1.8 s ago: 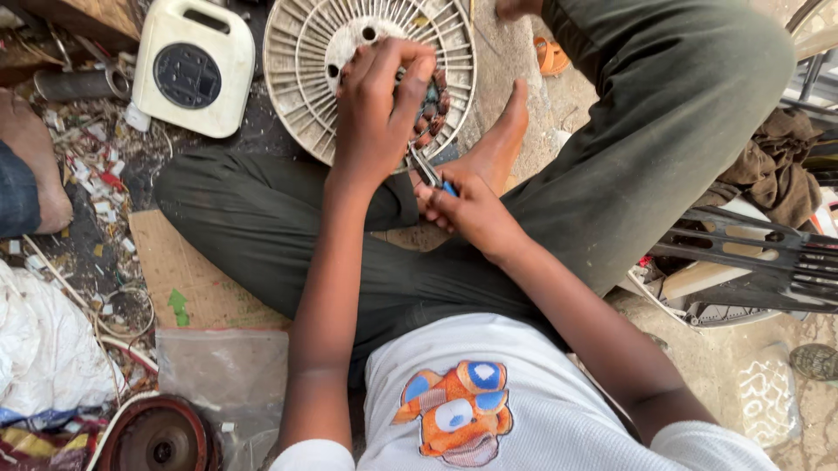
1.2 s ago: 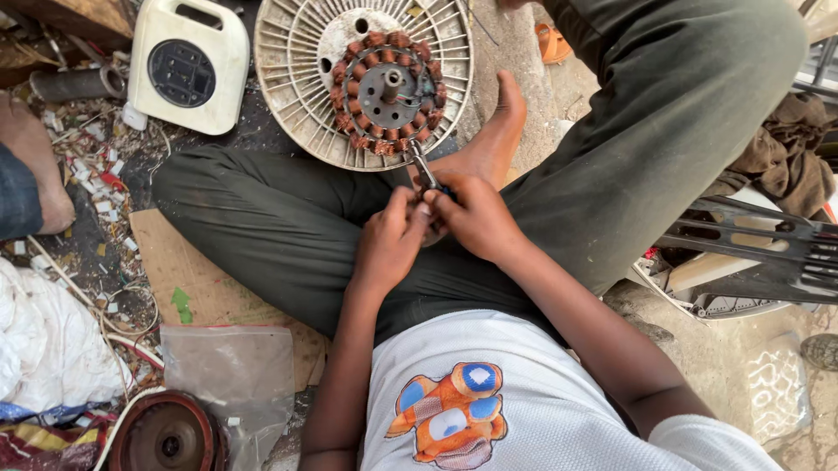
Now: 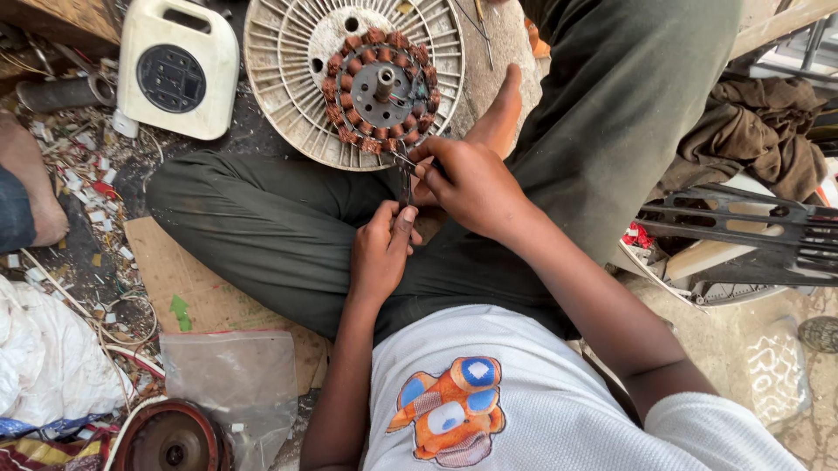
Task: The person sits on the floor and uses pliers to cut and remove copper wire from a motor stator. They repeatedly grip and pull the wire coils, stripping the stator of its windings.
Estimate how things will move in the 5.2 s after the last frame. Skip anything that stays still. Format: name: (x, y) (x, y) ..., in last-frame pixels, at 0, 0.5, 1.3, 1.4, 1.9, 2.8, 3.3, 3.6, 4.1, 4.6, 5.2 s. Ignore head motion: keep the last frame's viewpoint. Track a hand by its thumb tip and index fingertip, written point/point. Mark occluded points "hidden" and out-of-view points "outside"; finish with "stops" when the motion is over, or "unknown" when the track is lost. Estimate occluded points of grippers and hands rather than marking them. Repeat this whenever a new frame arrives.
blue-handled cutting pliers: (409, 175) (412, 175) (425, 174) (423, 177) (421, 175) (419, 183) (419, 182) (423, 179) (424, 180) (422, 176) (422, 173)
left hand: (414, 209)/(414, 217) (414, 209)/(423, 206) (354, 139)/(329, 115) (406, 89)/(335, 10) (390, 52)/(382, 19) (389, 68)/(383, 28) (393, 70)/(383, 26) (394, 71)/(382, 28) (408, 79)/(386, 33) (392, 70)/(377, 27) (366, 68)/(361, 29)
right hand: (425, 170)/(418, 158) (425, 166)/(421, 154) (429, 184)/(423, 183) (429, 185)/(424, 181) (424, 185)/(417, 187) (407, 196)/(396, 166) (412, 193)/(397, 182) (418, 187)/(399, 182) (392, 197)/(421, 204) (390, 183)/(419, 195) (411, 178)/(421, 178)

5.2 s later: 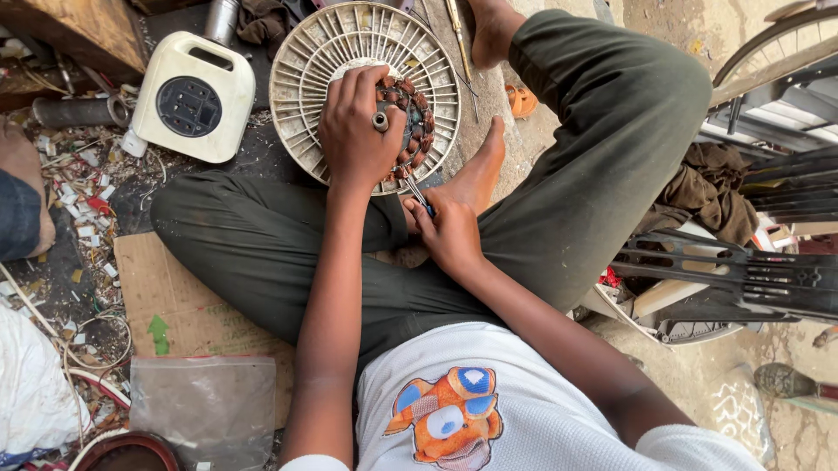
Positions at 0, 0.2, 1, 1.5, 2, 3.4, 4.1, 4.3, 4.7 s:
motor stator with copper windings: (386, 127) (380, 128) (366, 124) (370, 116) stops
blue-handled cutting pliers: (423, 201) (412, 196) (407, 185) (414, 183) (412, 191) (405, 185) (400, 188) (404, 188) (413, 189)
left hand: (382, 109)/(380, 78) (371, 105)/(369, 74) (361, 96)/(348, 61) (358, 96)/(354, 58) stops
right hand: (413, 205)/(422, 207) (408, 208)/(423, 201) (430, 197)/(419, 175) (423, 200)/(422, 178) (412, 204)/(406, 208) (408, 196)/(413, 192) (388, 195)/(403, 198) (393, 197)/(406, 187) (412, 197)/(414, 185)

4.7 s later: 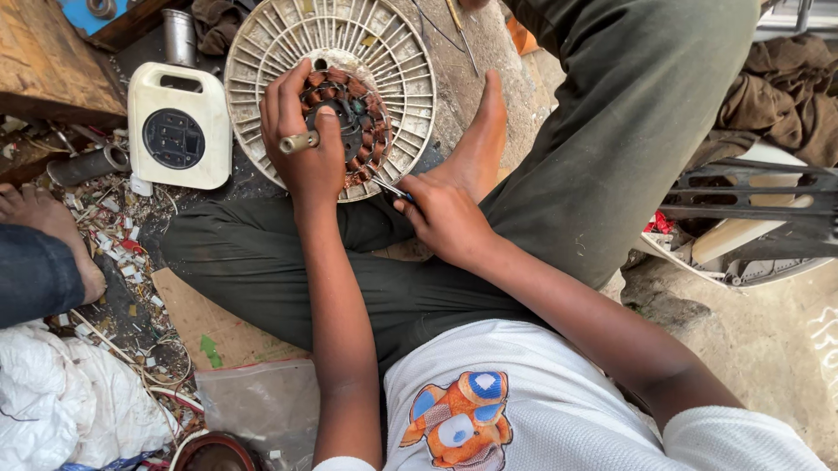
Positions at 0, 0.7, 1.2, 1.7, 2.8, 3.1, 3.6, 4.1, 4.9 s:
blue-handled cutting pliers: (398, 194) (374, 200) (367, 199) (383, 199) (401, 204) (395, 199) (404, 204) (404, 231) (397, 208)
right hand: (398, 203)/(399, 189) (399, 227)/(384, 183) (387, 220)/(383, 179) (375, 208)/(377, 208) (396, 216)/(393, 198) (410, 219)/(401, 186) (400, 211)/(396, 194) (419, 241)/(412, 209) (402, 220)/(396, 200)

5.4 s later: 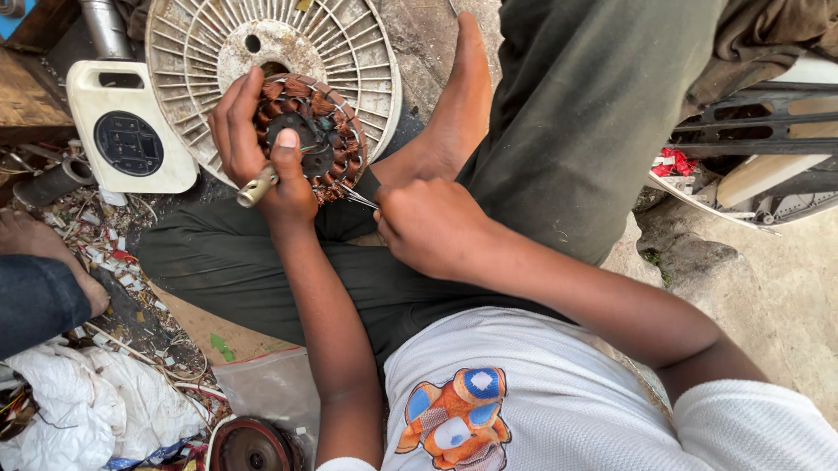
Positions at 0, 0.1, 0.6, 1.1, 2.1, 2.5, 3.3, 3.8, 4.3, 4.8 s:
motor stator with copper windings: (304, 137) (304, 139) (308, 136) (305, 136) (291, 142) (295, 142) (294, 138) (302, 132) (291, 118) (302, 123)
blue-handled cutting pliers: (371, 204) (369, 203) (361, 204) (376, 209) (358, 205) (375, 222) (387, 228) (386, 259) (398, 254) (398, 266)
left hand: (281, 134)/(257, 75) (282, 134)/(259, 74) (281, 131)/(260, 75) (277, 128)/(250, 75) (260, 136)/(237, 79) (264, 132)/(244, 83) (264, 130)/(240, 85) (275, 109)/(251, 72) (261, 93)/(248, 59) (315, 104)/(242, 62)
right hand: (379, 218)/(396, 218) (379, 214)/(395, 214) (388, 230)/(370, 188) (372, 220)/(365, 201) (366, 226)/(365, 185) (374, 218)/(379, 212) (388, 238)/(395, 233) (397, 279)/(394, 258) (424, 301)/(399, 279) (406, 298)/(412, 288)

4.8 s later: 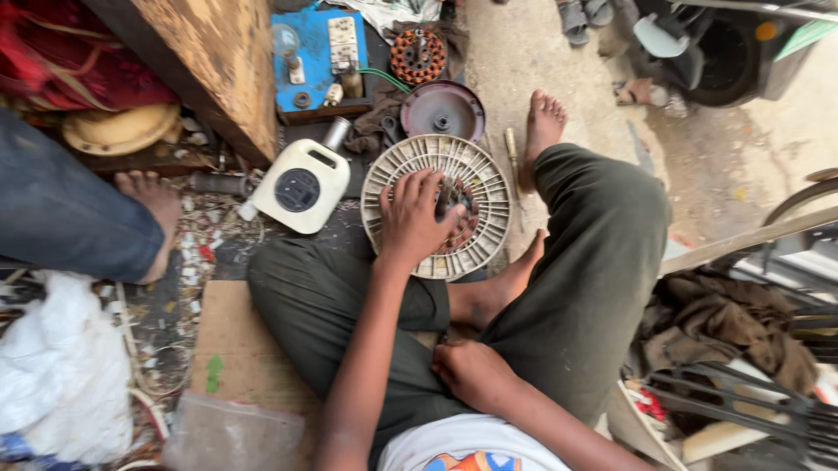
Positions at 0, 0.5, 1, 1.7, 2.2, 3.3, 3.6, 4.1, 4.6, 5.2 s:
blue-handled cutting pliers: (441, 341) (454, 325) (468, 308) (458, 284) (461, 281) (471, 298) (472, 299) (467, 303) (460, 302) (451, 293)
left hand: (459, 208)/(438, 171) (417, 250)/(400, 223) (427, 296)/(421, 281) (466, 299)/(464, 303) (434, 292)/(440, 309) (448, 307)/(451, 293) (446, 307)/(446, 297) (452, 310)/(447, 298) (441, 302)/(443, 298) (449, 298)/(444, 296)
right hand: (436, 370)/(441, 366) (450, 376)/(435, 356) (502, 314)/(496, 300) (471, 310)/(475, 288) (482, 292)/(477, 286) (482, 307)/(485, 298) (481, 310)/(481, 299) (478, 312)/(477, 303) (470, 310)/(472, 308) (458, 296)/(460, 294)

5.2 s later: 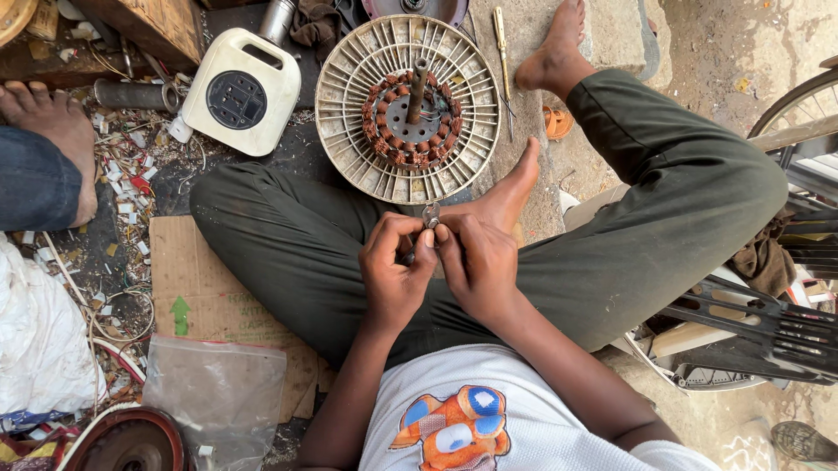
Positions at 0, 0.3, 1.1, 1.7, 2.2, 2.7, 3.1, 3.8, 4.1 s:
blue-handled cutting pliers: (431, 225) (425, 224) (440, 245) (432, 244) (445, 225) (441, 226) stops
left hand: (429, 231)/(423, 228) (424, 232)/(418, 226) (401, 209)/(403, 201) (414, 162)/(413, 143) (398, 162)/(395, 154) (393, 167)/(386, 162) (401, 173)/(400, 164) (407, 168)/(409, 158) (409, 174)/(409, 156)
right hand: (440, 229)/(442, 226) (436, 230)/(438, 226) (436, 258)/(419, 264) (419, 255)/(422, 263) (433, 235)/(431, 234) (427, 238)/(430, 243) stops

